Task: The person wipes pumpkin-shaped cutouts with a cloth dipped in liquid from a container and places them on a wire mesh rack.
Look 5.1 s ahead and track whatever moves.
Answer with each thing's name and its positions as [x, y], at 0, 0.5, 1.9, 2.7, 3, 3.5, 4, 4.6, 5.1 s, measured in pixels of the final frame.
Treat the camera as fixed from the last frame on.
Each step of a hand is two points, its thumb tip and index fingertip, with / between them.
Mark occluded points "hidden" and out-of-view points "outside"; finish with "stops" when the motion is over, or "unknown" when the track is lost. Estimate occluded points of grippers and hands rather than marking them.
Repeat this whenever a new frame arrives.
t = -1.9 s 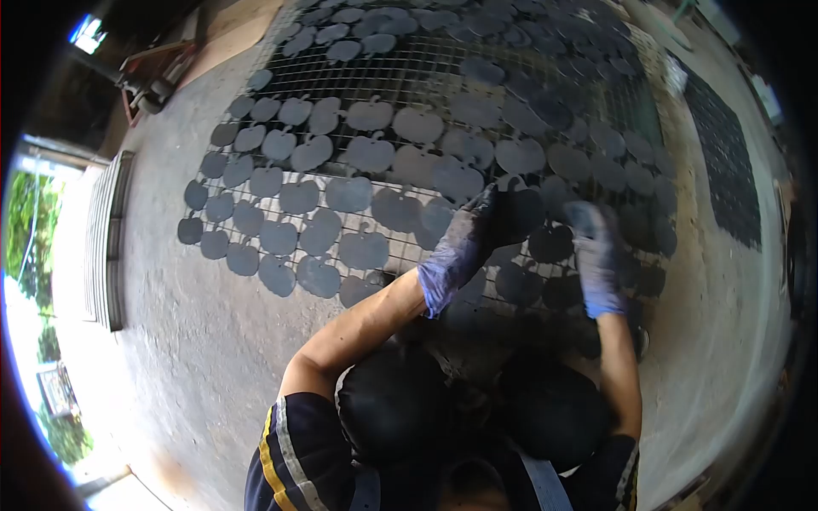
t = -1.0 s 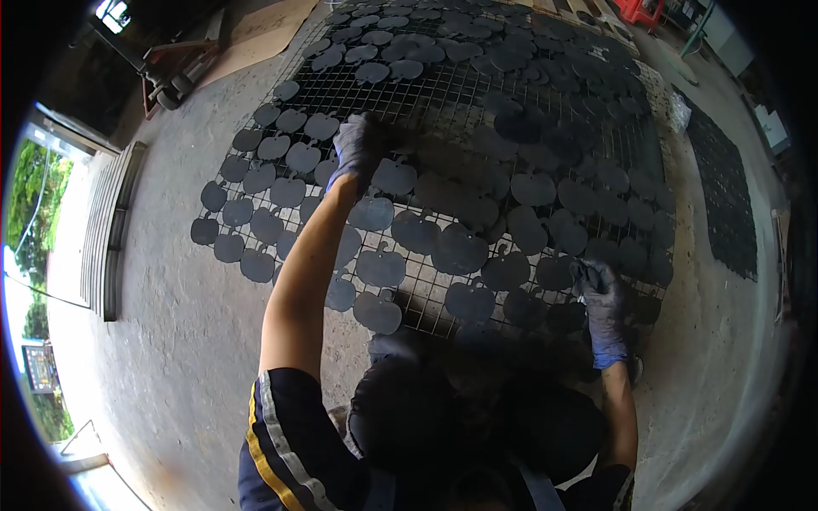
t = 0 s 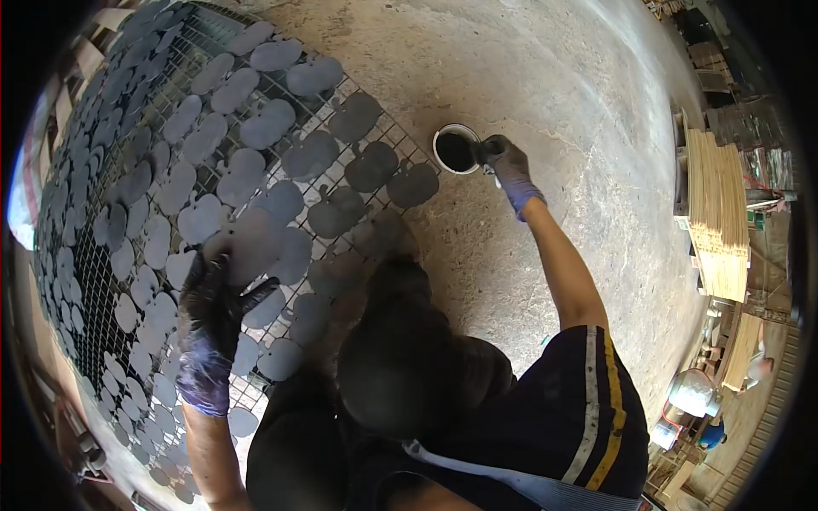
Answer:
dark stained wiping cloth: [484, 152] [453, 146] [253, 224] [232, 251] [260, 274] [258, 238] [274, 175] [242, 279] [228, 179]
dark pumpkin-shaped cutout: [245, 245] [323, 211] [226, 274] [222, 285] [221, 272] [201, 268] [211, 262] [191, 242] [177, 243]
left hand: [215, 267]/[224, 240] [293, 270]/[284, 233] [265, 284]/[266, 242] [265, 271]/[264, 243] [240, 267]/[248, 235] [216, 252]/[230, 220] [229, 256]/[239, 228] [216, 265]/[221, 255] [206, 252]/[211, 244]
right hand: [475, 148]/[485, 145] [458, 142]/[456, 137] [278, 232]/[243, 222] [254, 249]/[223, 246] [286, 267]/[252, 276] [289, 234]/[246, 227] [282, 189]/[256, 173] [261, 276]/[225, 280] [233, 186]/[206, 168]

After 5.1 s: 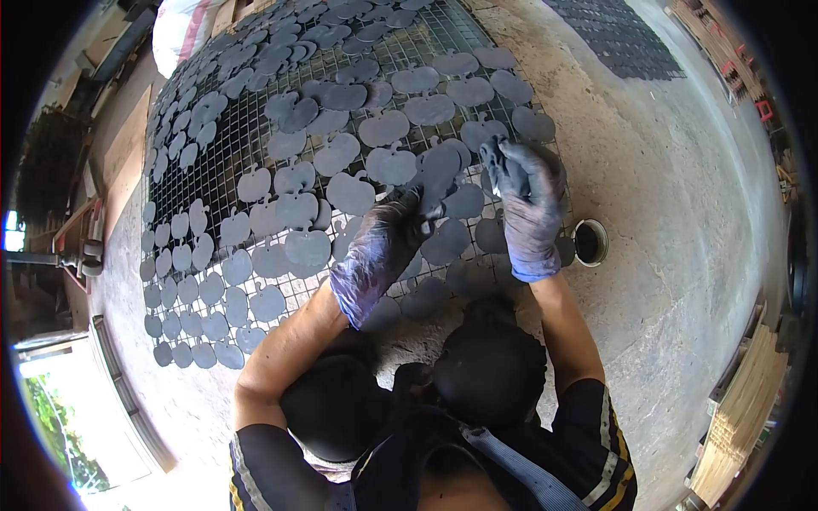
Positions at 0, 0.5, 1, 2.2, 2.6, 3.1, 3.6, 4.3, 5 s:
dark stained wiping cloth: [500, 166] [430, 211] [422, 225] [485, 205] [425, 215] [443, 204] [481, 208] [486, 206] [477, 190]
dark pumpkin-shaped cutout: [436, 175] [424, 160] [413, 160] [436, 217] [425, 213] [419, 201] [410, 196] [426, 195] [432, 192]
left hand: [414, 195]/[420, 192] [407, 188]/[429, 179] [409, 192]/[425, 182] [452, 229]/[452, 191] [426, 216]/[406, 136] [435, 221]/[413, 139] [415, 200]/[403, 166] [415, 203]/[417, 191] [415, 220]/[433, 208]
right hand: [493, 171]/[497, 148] [440, 230]/[427, 208] [446, 238]/[424, 211] [487, 208]/[485, 193] [443, 230]/[423, 205] [457, 204]/[447, 184] [480, 210]/[475, 193] [505, 213]/[484, 189] [480, 190]/[469, 171]

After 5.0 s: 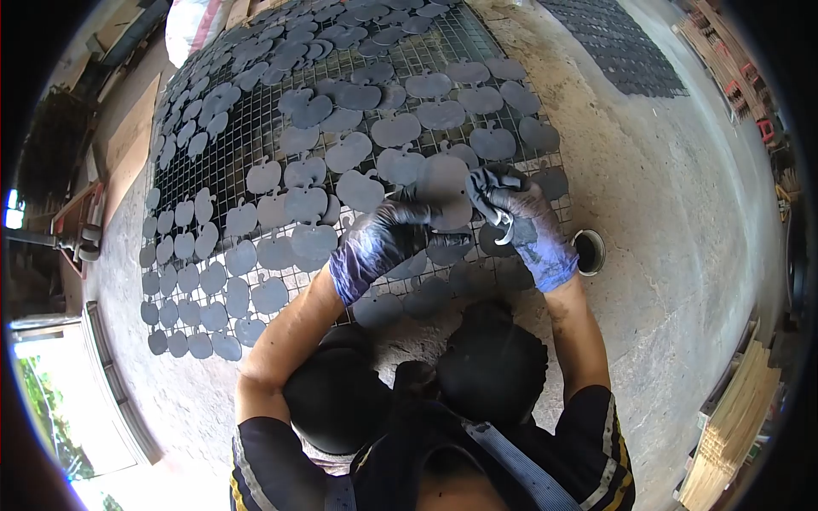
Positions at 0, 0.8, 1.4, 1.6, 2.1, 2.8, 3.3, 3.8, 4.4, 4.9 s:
dark stained wiping cloth: [487, 192] [456, 182] [436, 223] [465, 214] [483, 182] [472, 174] [466, 196] [511, 201] [454, 207] [525, 228]
dark pumpkin-shaped cutout: [444, 192] [448, 213] [441, 200] [438, 190] [436, 190] [444, 200] [429, 203] [290, 149] [267, 139] [267, 139]
dark pumpkin-shaped cutout: [203, 206] [203, 206] [203, 206] [203, 206] [203, 206] [203, 206] [203, 206] [203, 206] [182, 215] [197, 194]
left hand: [426, 218]/[443, 208] [455, 240]/[463, 220] [412, 175]/[452, 182] [420, 181]/[439, 174] [417, 185]/[437, 178] [444, 215]/[451, 198] [439, 209]/[447, 187] [280, 139]/[290, 138] [212, 208]/[186, 183] [195, 184]/[201, 175]
right hand: [490, 192]/[480, 173] [468, 188]/[453, 168] [454, 230]/[430, 224] [481, 223]/[459, 215] [484, 200]/[467, 174] [477, 182]/[468, 160] [479, 194]/[473, 173] [507, 206]/[500, 186] [451, 211]/[444, 190] [521, 225]/[517, 208]

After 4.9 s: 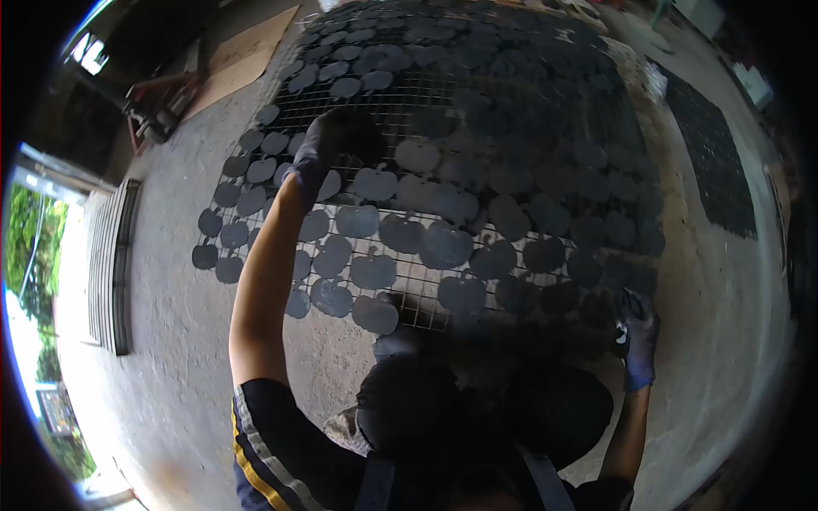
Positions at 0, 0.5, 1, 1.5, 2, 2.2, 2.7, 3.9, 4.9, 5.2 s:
dark stained wiping cloth: [625, 310] [650, 360] [635, 347] [644, 350] [636, 307] [622, 291] [646, 271] [657, 280] [635, 276] [622, 263]
dark pumpkin-shaped cutout: [360, 135] [620, 296] [623, 317] [613, 299] [607, 286] [593, 287] [607, 287] [611, 274] [604, 261] [593, 269]
left hand: [359, 125]/[366, 120] [609, 282]/[612, 273] [619, 311]/[620, 304] [610, 300]/[610, 293] [606, 302]/[613, 285] [603, 309]/[612, 293] [605, 306]/[612, 291] [616, 270]/[617, 269] [606, 256]/[611, 256] [608, 243]/[619, 263]
right hand: [624, 307]/[625, 291] [652, 356]/[655, 359] [641, 350]/[639, 346] [648, 347]/[649, 347] [636, 315]/[645, 299] [623, 301]/[629, 283] [635, 278]/[643, 259] [648, 284]/[655, 267] [635, 283]/[643, 269] [622, 271]/[629, 255]

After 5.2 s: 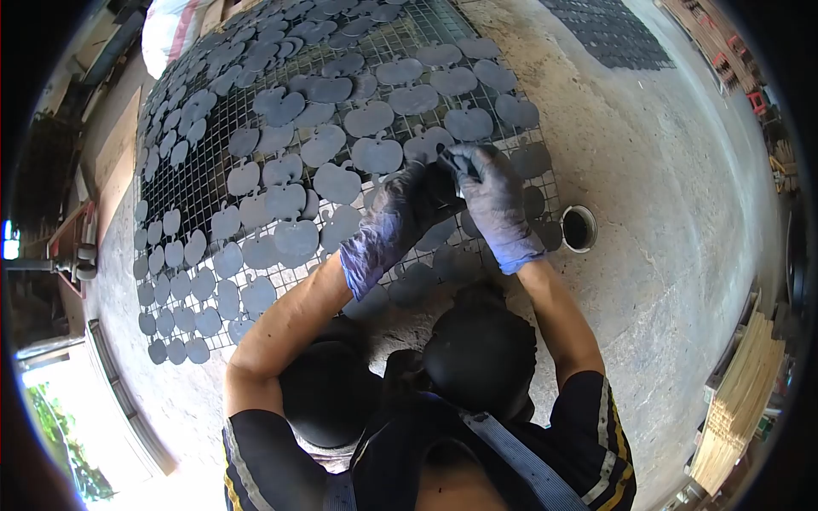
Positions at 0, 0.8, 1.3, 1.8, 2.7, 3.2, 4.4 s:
dark stained wiping cloth: [455, 164] [486, 197] [427, 187] [414, 199] [399, 219] [397, 221] [367, 187]
dark pumpkin-shaped cutout: [437, 185] [246, 173] [198, 179] [217, 172] stops
dark pumpkin-shaped cutout: [171, 221] [171, 221] [171, 221] [171, 221] [169, 225] [177, 223] [341, 180]
left hand: [412, 155]/[451, 165] [230, 166]/[241, 156] [186, 181]/[189, 171] [154, 219]/[151, 214] [177, 222]/[152, 213] [182, 221]/[160, 202] [344, 215]/[338, 178]
right hand: [463, 171]/[456, 150] [496, 199]/[481, 184] [431, 192]/[420, 178] [413, 201]/[402, 189] [405, 228]/[390, 211] [405, 228]/[384, 213] [372, 198]/[353, 179]

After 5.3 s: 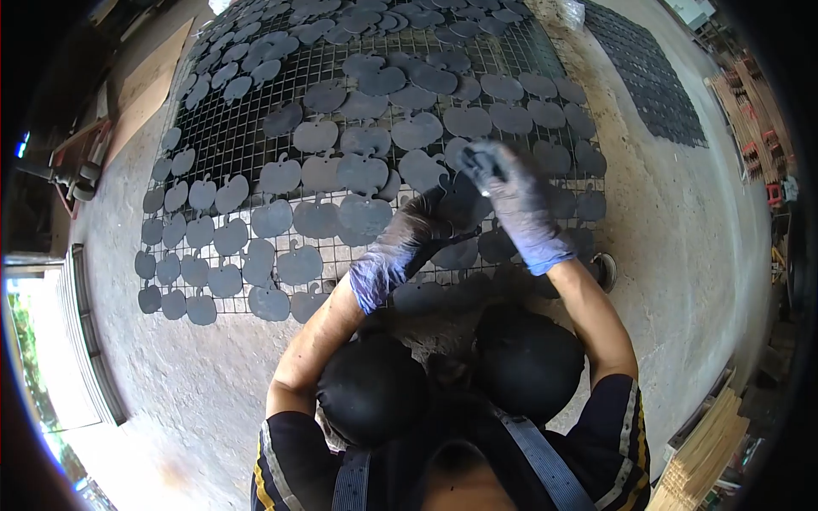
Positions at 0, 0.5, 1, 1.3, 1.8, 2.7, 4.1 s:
dark stained wiping cloth: [479, 165] [500, 180] [455, 190] [505, 158] [471, 195] [417, 183] [435, 162]
dark pumpkin-shaped cutout: [461, 202] [455, 192] [452, 204] [447, 199] [274, 115] [288, 105] [288, 105]
dark pumpkin-shaped cutout: [202, 194] [202, 194] [202, 194] [202, 194] [202, 194] [327, 181] [396, 194]
left hand: [459, 227]/[463, 189] [430, 189]/[439, 178] [448, 206]/[455, 188] [433, 199]/[443, 184] [283, 104]/[260, 87] [308, 173]/[313, 162] [371, 194]/[374, 160]
right hand: [476, 170]/[471, 149] [509, 195]/[487, 174] [485, 202]/[470, 183] [504, 164]/[497, 144] [473, 196]/[463, 178] [421, 191]/[406, 169] [441, 172]/[421, 158]

